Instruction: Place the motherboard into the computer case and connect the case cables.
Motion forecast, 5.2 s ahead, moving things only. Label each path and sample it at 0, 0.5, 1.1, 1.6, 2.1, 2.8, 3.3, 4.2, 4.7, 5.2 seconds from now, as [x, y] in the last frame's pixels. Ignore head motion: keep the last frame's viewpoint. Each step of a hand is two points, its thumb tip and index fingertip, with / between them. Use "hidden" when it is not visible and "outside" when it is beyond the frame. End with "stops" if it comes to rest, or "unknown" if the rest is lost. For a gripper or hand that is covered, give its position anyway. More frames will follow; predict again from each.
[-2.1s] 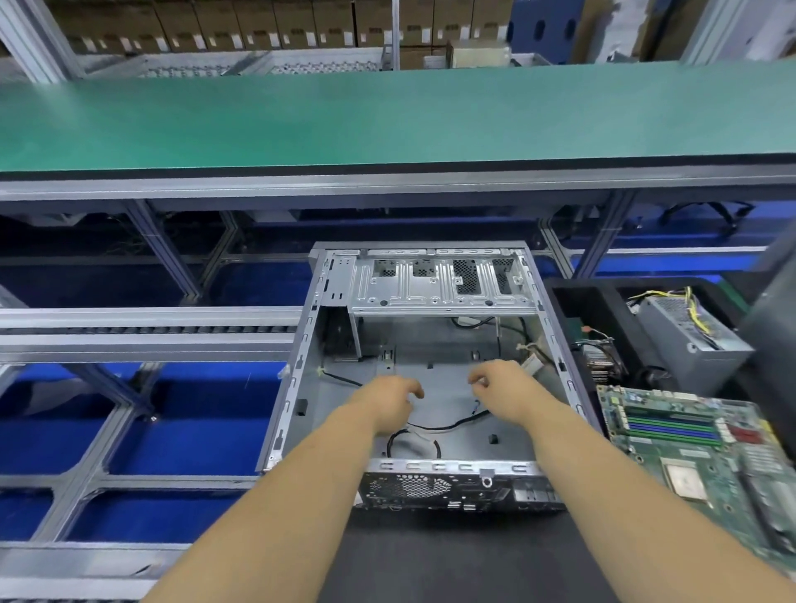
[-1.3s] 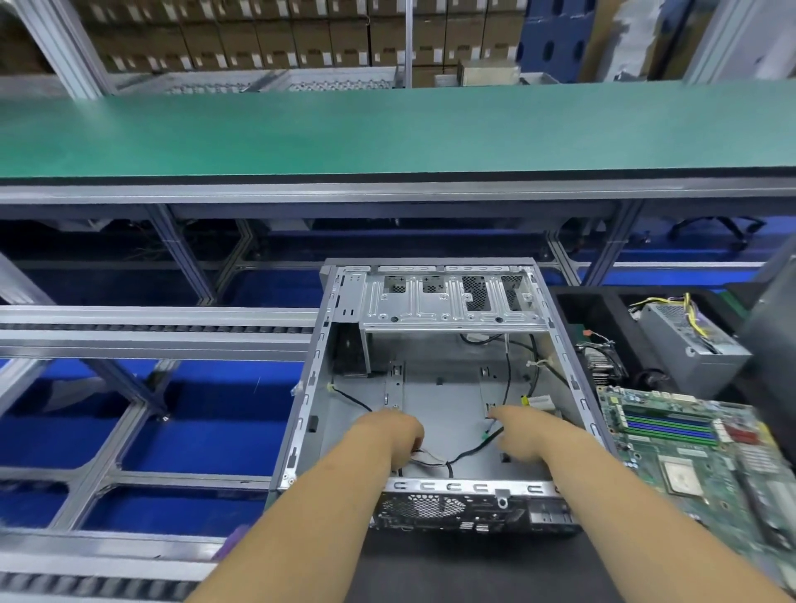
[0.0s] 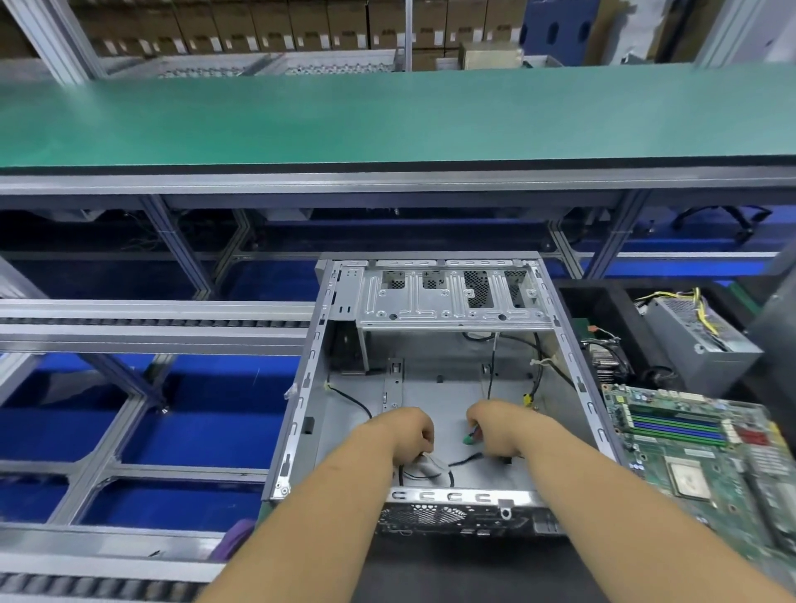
green motherboard: [706, 475] [706, 475] [706, 475] [706, 475] [706, 475] [706, 475] [706, 475] [706, 475] [706, 475] [686, 489]
thin black case cable: [363, 408] [367, 404] [377, 385] [429, 374] [387, 395] [339, 420] stops
case cable with green connector: [471, 436] [455, 369] [457, 355] [460, 374] [493, 345] [437, 366] [423, 345] [431, 345] stops
left hand: [423, 445]/[427, 448] [448, 381]/[446, 373] [448, 382]/[462, 369] [414, 348]/[408, 362] [346, 395]/[356, 388] [425, 355]/[425, 365] [389, 378]/[393, 377] [467, 380]/[466, 392] [633, 352]/[632, 338] [647, 436]/[610, 409]
right hand: [485, 441]/[479, 434] [449, 385]/[451, 374] [462, 360]/[457, 352] [475, 369]/[463, 364] [483, 388]/[491, 377] [450, 377]/[440, 371] [429, 353]/[431, 349] [481, 369]/[479, 387] [642, 345]/[630, 331] [725, 452]/[775, 436]

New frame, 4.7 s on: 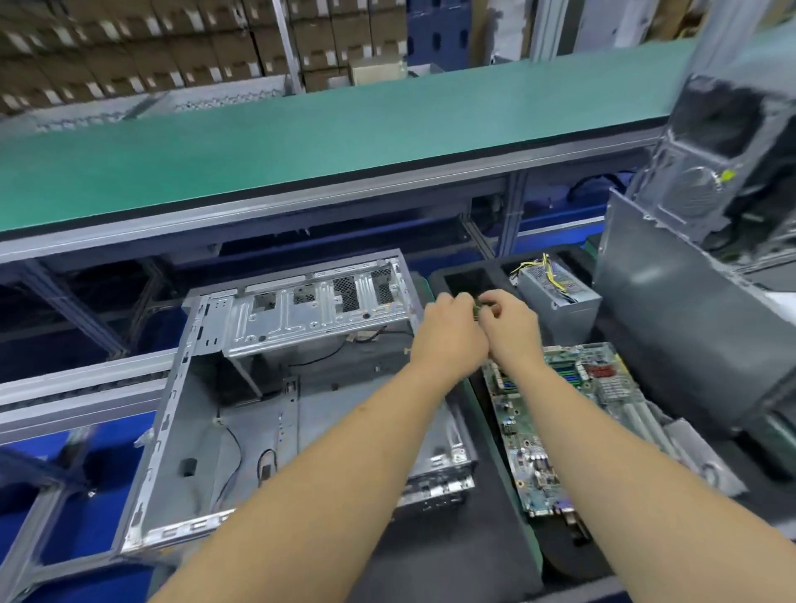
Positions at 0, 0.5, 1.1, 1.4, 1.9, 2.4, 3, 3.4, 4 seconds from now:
green motherboard: [575, 416] [562, 431] [563, 428] [567, 375] [455, 295] [341, 380] [342, 428] [336, 420] [347, 418]
left hand: [467, 323]/[470, 311] [512, 393]/[485, 377] [517, 388]/[505, 386] [524, 323]/[509, 321] [383, 237]/[374, 243] [220, 344]/[227, 353] [230, 408]/[237, 408] [237, 402]/[239, 401] [264, 397]/[265, 403]
right hand: [485, 314]/[477, 304] [580, 390]/[617, 366] [587, 388]/[633, 383] [599, 343]/[635, 351] [481, 251]/[536, 257] [339, 322]/[400, 299] [340, 386]/[388, 360] [348, 384]/[380, 370] [357, 384]/[385, 384]

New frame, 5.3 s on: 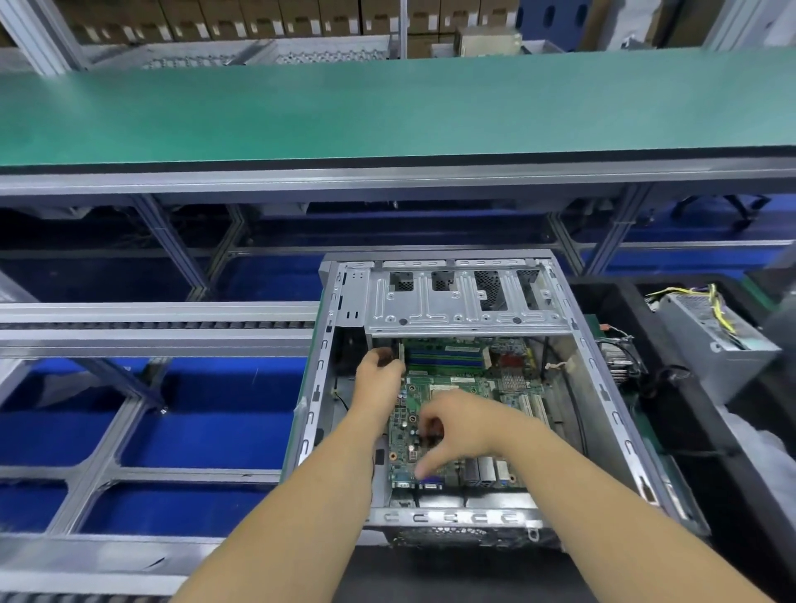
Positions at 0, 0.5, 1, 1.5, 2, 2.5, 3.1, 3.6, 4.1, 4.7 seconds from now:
green motherboard: [465, 405] [460, 399] [465, 389] [466, 396] stops
thin black case cable: hidden hidden [389, 457] [347, 413] [387, 462] [387, 458] [345, 412] stops
left hand: [399, 366]/[396, 353] [379, 378]/[385, 370] [379, 422]/[380, 418] [377, 454]/[374, 455] [376, 426]/[378, 435] [389, 414]/[396, 425] [412, 460]/[427, 479] [414, 451]/[427, 472] [399, 461]/[407, 487] [407, 462]/[420, 481]
right hand: [411, 479]/[427, 443] [465, 452]/[463, 441] [458, 422]/[469, 415] [459, 440]/[469, 433] [457, 446]/[458, 428] [476, 449]/[465, 433] [475, 445]/[471, 430] [483, 455]/[476, 437] [476, 449]/[474, 435] [478, 458]/[476, 441]

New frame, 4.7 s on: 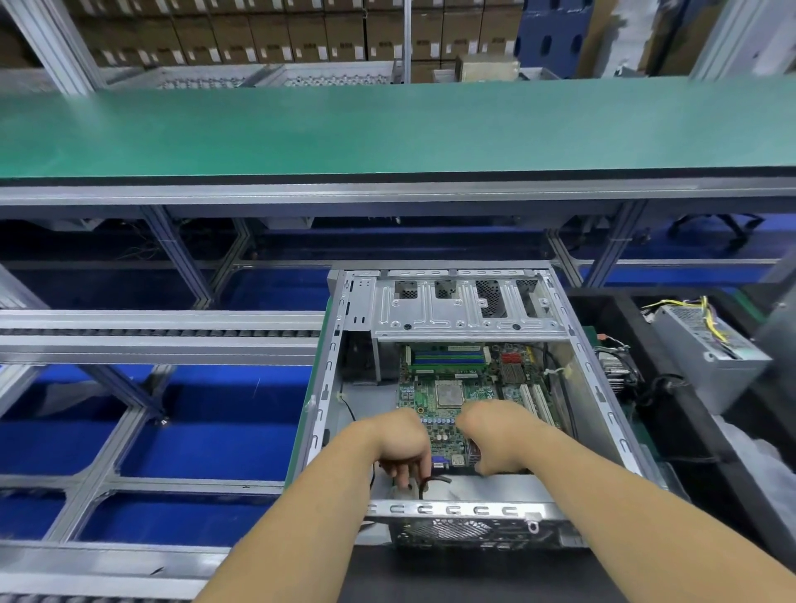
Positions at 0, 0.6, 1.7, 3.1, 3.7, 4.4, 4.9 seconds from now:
green motherboard: [470, 402] [469, 419] [472, 433] [470, 436] stops
left hand: [410, 463]/[424, 481] [419, 466]/[428, 481] [421, 462]/[426, 476] [420, 467]/[428, 485] [428, 453]/[425, 456] [422, 389]/[413, 363] [412, 391]/[427, 382]
right hand: [480, 461]/[477, 444] [488, 489]/[486, 469] [512, 384]/[522, 384] [524, 397]/[522, 394] [479, 399]/[469, 387] [515, 416]/[532, 398] [493, 428]/[531, 403]

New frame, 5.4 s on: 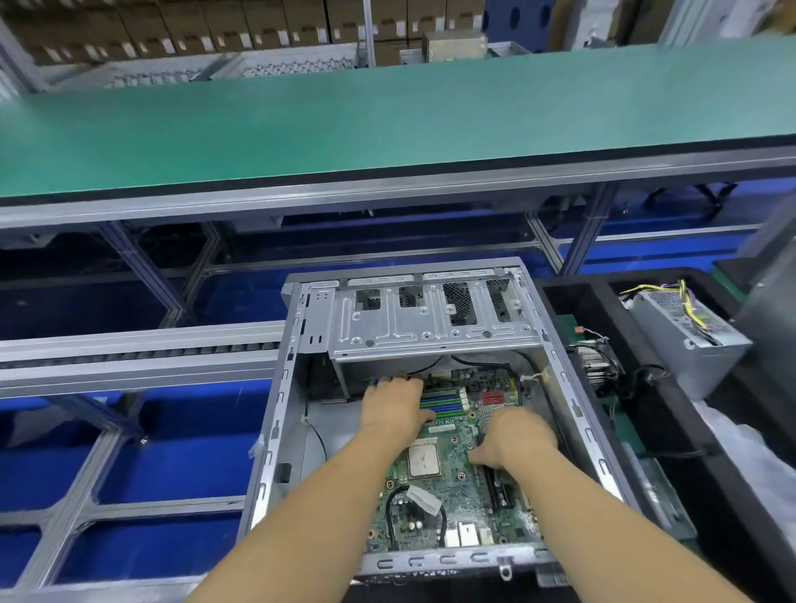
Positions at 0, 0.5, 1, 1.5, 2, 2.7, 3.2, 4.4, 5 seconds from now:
thin black case cable: [322, 444] [322, 444] [322, 444] [322, 444] [356, 499] [339, 506] [312, 435] [341, 510] [341, 510]
black cable with yellow connector: [512, 392] [481, 402] [459, 405] [456, 413] stops
left hand: [433, 410]/[413, 394] [416, 395]/[418, 399] [411, 397]/[418, 399] [358, 407]/[357, 411] [353, 444]/[352, 440] [336, 477]/[338, 485] [347, 536]/[334, 537] [411, 418]/[407, 424] [416, 500]/[425, 488]
right hand: [469, 456]/[503, 440] [481, 410]/[481, 399] [474, 407]/[473, 404] [440, 400]/[446, 385] [459, 417]/[444, 385] [453, 418]/[437, 384] [454, 418]/[437, 385] [448, 406]/[449, 390] [430, 532]/[477, 523]

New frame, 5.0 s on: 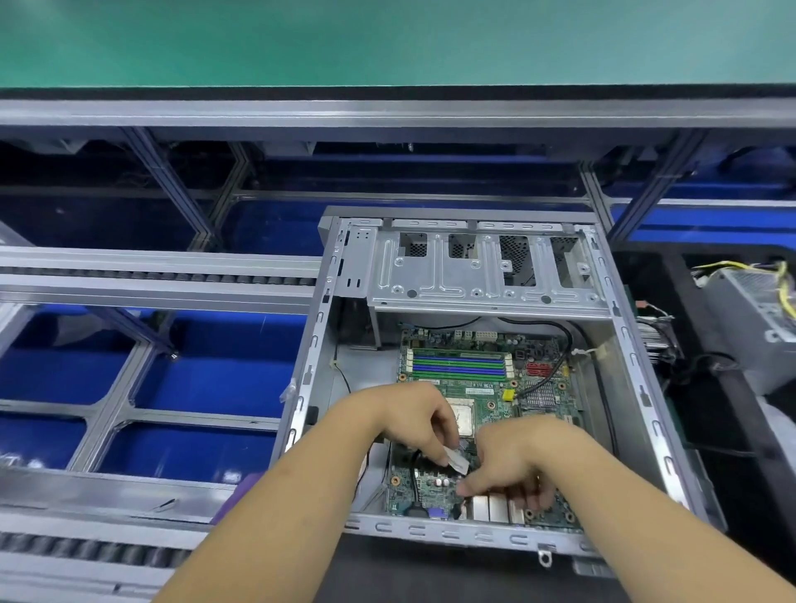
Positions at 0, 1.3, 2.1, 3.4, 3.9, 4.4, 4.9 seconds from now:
green motherboard: [483, 420] [480, 421] [479, 416] [483, 394] [483, 403] stops
black looped cable with white label: [444, 458] [441, 447] [441, 447] [432, 433] [411, 430] stops
left hand: [444, 460]/[454, 449] [427, 377]/[419, 338] [405, 368]/[405, 359] [440, 421]/[429, 424] [428, 415]/[408, 417] [428, 409]/[422, 418] [430, 407]/[436, 413]
right hand: [457, 493]/[506, 491] [473, 509]/[507, 491] [464, 499]/[496, 475] [455, 460]/[478, 450] [440, 435]/[443, 434] [447, 453]/[440, 444] [440, 456]/[440, 448]

